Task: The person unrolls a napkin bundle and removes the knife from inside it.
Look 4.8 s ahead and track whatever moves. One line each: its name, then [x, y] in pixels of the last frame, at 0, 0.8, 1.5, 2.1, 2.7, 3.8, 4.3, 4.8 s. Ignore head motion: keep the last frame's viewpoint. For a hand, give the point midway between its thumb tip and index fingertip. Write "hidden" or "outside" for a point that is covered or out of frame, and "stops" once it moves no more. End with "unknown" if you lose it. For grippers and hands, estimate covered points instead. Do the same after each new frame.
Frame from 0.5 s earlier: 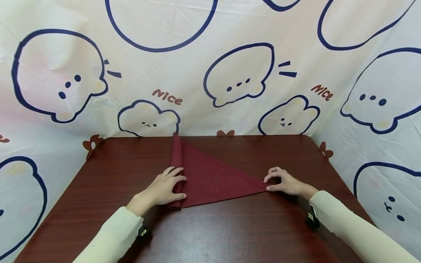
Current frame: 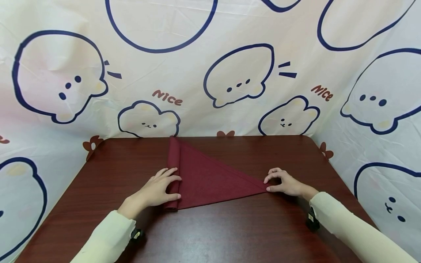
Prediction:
left hand: [177, 188] [165, 187] [162, 187] [163, 185] [171, 182] [173, 188] [168, 189] [161, 188]

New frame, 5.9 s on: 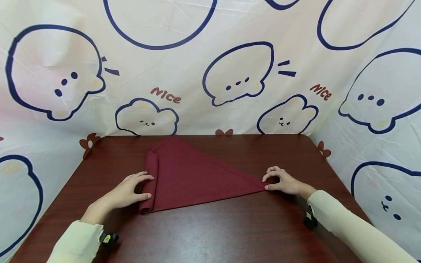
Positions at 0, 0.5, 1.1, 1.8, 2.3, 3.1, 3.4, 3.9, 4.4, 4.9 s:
left hand: [149, 187] [149, 187] [157, 186] [159, 191] [155, 191] [147, 190] [142, 191] [137, 190] [137, 190] [139, 187]

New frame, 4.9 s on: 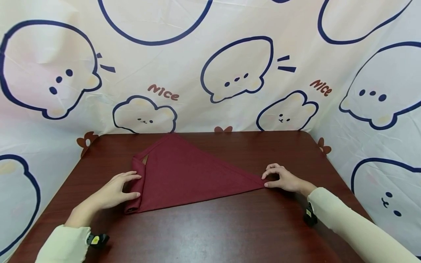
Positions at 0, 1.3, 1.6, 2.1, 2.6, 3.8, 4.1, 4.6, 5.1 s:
wooden knife: [145, 160] [144, 160] [144, 161] [139, 163] [136, 164] [134, 164] stops
left hand: [137, 186] [147, 189] [146, 189] [139, 191] [130, 192] [128, 188] [135, 185] [141, 188] [134, 191]

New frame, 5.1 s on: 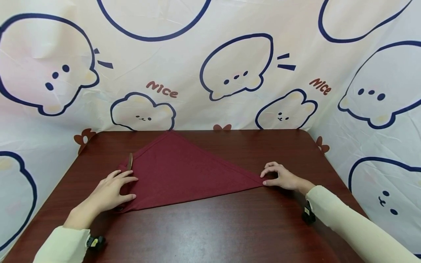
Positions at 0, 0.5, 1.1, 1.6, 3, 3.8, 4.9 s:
wooden knife: [130, 162] [125, 163] [120, 166] [119, 167] [119, 168] [114, 169] [109, 172]
left hand: [133, 189] [126, 190] [119, 191] [116, 192] [122, 193] [114, 194] [105, 195]

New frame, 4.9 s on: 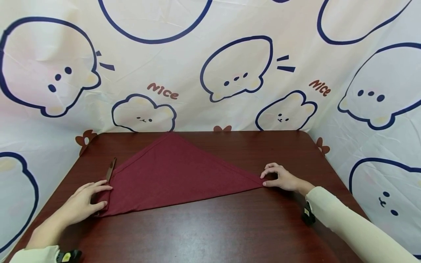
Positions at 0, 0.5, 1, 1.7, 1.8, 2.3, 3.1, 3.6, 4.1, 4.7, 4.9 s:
wooden knife: [110, 172] [110, 172] [109, 173] [102, 175] [102, 175] [100, 178] [100, 178] [100, 178] [100, 179] [99, 178] [95, 178]
left hand: [106, 196] [113, 195] [112, 198] [99, 199] [98, 199] [93, 199] [97, 198] [105, 198] [100, 200] [95, 200] [91, 201]

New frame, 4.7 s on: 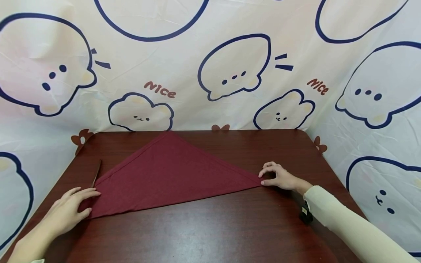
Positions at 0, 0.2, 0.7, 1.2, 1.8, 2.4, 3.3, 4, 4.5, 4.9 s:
wooden knife: [95, 178] [92, 179] [88, 180] [88, 181] [88, 181] [87, 181] [80, 184] stops
left hand: [91, 201] [87, 201] [84, 202] [86, 202] [93, 203] [86, 204] [78, 205] [72, 206] [80, 207] [77, 207]

